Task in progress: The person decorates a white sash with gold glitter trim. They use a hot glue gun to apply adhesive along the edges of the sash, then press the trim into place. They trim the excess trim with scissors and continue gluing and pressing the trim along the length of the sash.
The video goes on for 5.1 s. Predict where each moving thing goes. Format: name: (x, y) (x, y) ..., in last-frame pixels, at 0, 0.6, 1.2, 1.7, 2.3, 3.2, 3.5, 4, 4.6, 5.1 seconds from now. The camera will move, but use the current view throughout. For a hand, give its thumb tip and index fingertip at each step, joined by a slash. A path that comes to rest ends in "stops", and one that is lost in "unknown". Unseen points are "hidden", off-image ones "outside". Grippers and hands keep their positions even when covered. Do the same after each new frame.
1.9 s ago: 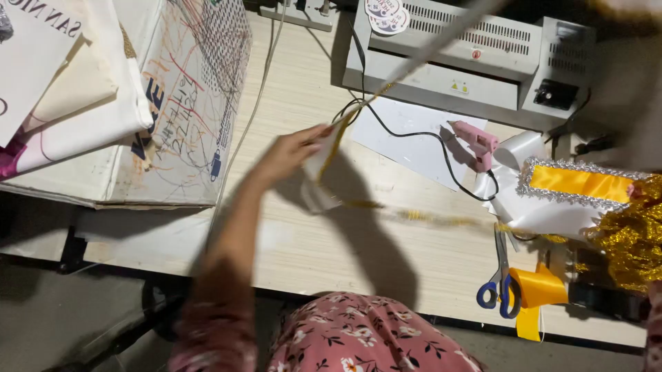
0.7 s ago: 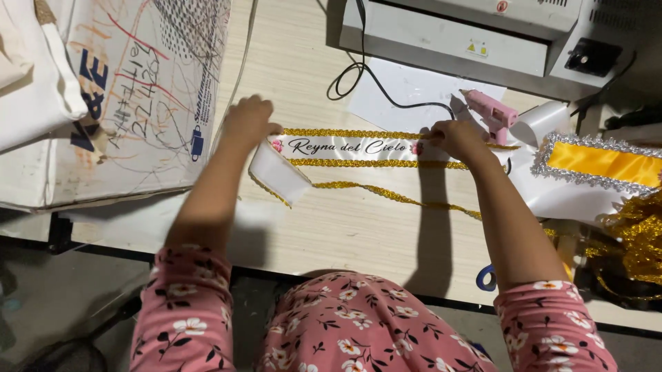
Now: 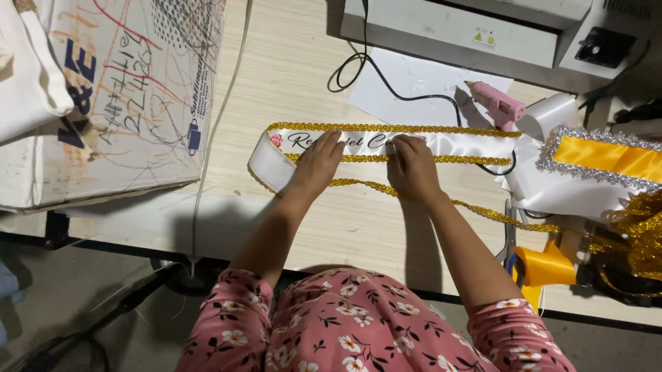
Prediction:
white sash with gold edging: (364, 143) (361, 146) (354, 146) (363, 137) (376, 138) (342, 135) (347, 140) (342, 129) (355, 80) (368, 133)
left hand: (334, 155)/(340, 142) (333, 152)/(343, 131) (334, 153)/(339, 137) (304, 135)/(301, 126) (255, 154)/(269, 142) (396, 101)/(408, 83) (420, 108)/(424, 100) (354, 69)/(361, 50) (210, 2)/outside (265, 122)/(262, 121)
right hand: (395, 155)/(394, 140) (376, 156)/(377, 135) (354, 152)/(351, 132) (377, 140)/(374, 130) (414, 167)/(404, 172) (388, 149)/(385, 145) (411, 153)/(410, 152) (336, 162)/(338, 141) (428, 148)/(423, 149) (495, 165)/(495, 167)

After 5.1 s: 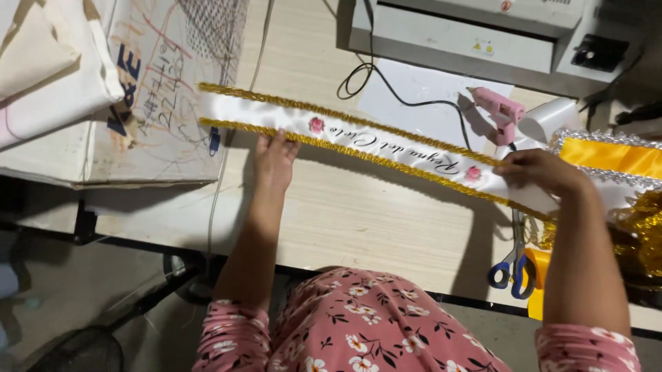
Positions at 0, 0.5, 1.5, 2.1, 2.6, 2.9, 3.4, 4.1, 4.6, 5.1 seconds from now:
white sash with gold edging: (378, 142) (364, 160) (361, 159) (372, 165) (374, 166) (373, 166) (369, 164) stops
pink hot glue gun: (501, 110) (501, 110) (501, 110) (501, 110) (497, 102) (500, 110) (482, 99) (364, 121) stops
left hand: (282, 130)/(280, 130) (284, 162)/(276, 167) (332, 148)/(335, 140) (333, 154)/(338, 142) (334, 155)/(338, 144) stops
right hand: (498, 172)/(498, 175) (470, 173)/(472, 166) (361, 150)/(360, 142) (482, 145)/(513, 143) (497, 123)/(510, 116) (505, 129)/(519, 121) (480, 123)/(489, 104) (373, 139)/(382, 131) (370, 139)/(376, 129) (367, 138)/(376, 127)

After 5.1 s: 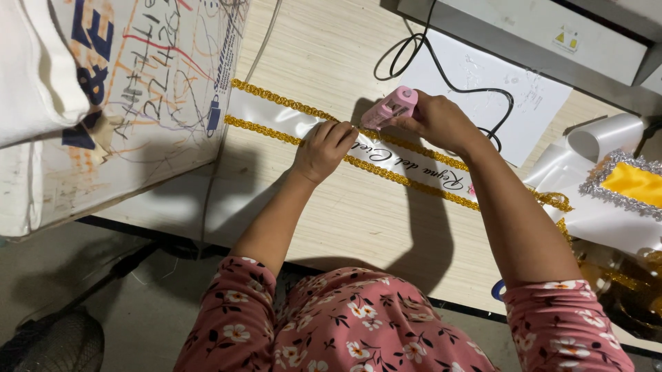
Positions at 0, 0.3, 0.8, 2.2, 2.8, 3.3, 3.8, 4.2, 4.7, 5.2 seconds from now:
pink hot glue gun: (391, 107) (393, 108) (398, 112) (571, 125) stops
left hand: (347, 139)/(354, 130) (347, 138)/(354, 129) (349, 138)/(354, 127) (347, 135)/(349, 122) (343, 137)/(353, 122) (343, 136)/(350, 122) (346, 136)/(344, 125) (345, 135)/(343, 121) (345, 134)/(342, 118) (316, 102)/(299, 81)
right hand: (393, 125)/(405, 109) (395, 125)/(407, 111) (404, 127)/(412, 112) (366, 155)/(368, 135) (365, 156)/(368, 134) (364, 155)/(364, 127) (363, 153)/(364, 125) (361, 155)/(362, 124) (366, 158)/(369, 128) (405, 131)/(404, 135)

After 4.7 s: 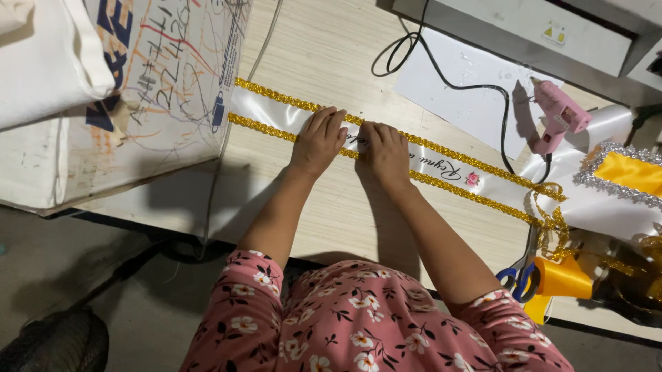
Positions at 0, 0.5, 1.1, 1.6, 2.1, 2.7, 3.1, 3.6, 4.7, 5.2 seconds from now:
left hand: (344, 128)/(342, 111) (316, 98)/(299, 77) (336, 128)/(332, 101) (334, 128)/(333, 102) (331, 156)/(343, 141) (331, 173)/(345, 154) (333, 175)/(348, 153) (324, 142)/(326, 122) (337, 134)/(344, 106) (337, 134)/(343, 106)
right hand: (365, 151)/(367, 122) (403, 123)/(402, 127) (378, 142)/(373, 127) (386, 139)/(380, 125) (390, 139)/(383, 129) (359, 174)/(353, 159) (357, 181)/(353, 164) (385, 149)/(376, 143) (369, 153)/(364, 120) (365, 158)/(360, 121)

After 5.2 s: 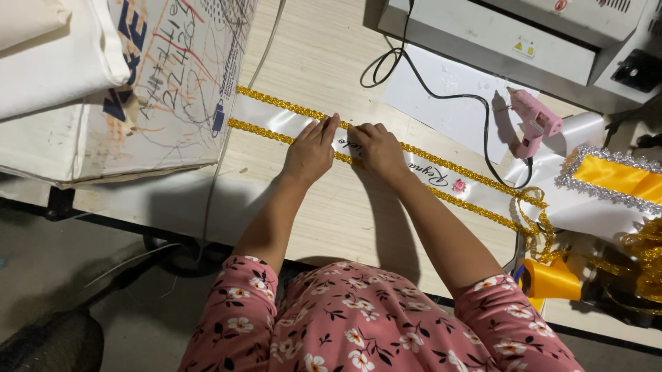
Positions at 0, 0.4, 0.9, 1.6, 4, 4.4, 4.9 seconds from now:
white sash with gold edging: (372, 152) (368, 151) (373, 155) (376, 148) (515, 171) (431, 183) (475, 192)
left hand: (329, 142)/(335, 115) (329, 133)/(333, 108) (335, 138)/(346, 118) (253, 128)/(245, 131) (346, 154)/(358, 126) (306, 162)/(311, 144) (305, 166)/(318, 147)
right hand: (356, 164)/(351, 128) (386, 126)/(388, 128) (469, 132)/(467, 134) (531, 186)/(521, 192) outside (608, 211)/(618, 201) outside

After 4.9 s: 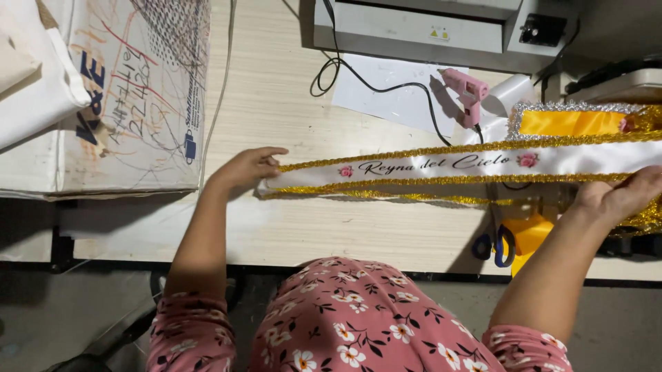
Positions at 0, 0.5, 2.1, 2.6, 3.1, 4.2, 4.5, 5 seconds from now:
white sash with gold edging: (440, 164) (401, 164) (541, 147) (433, 90) (317, 72) (311, 144) (303, 142) (330, 150)
gold glitter trim strand: (434, 198) (434, 198) (434, 198) (434, 198) (434, 198) (434, 198) (501, 189) (528, 186)
left hand: (277, 175)/(286, 156) (262, 163)/(268, 145) (508, 173)/(504, 108) unknown
right hand: outside/(660, 143) (548, 172)/(591, 171) outside (404, 163)/(416, 123) (456, 149)/(450, 138) (487, 166)/(493, 158) (451, 193)/(462, 185) (528, 180)/(526, 174)

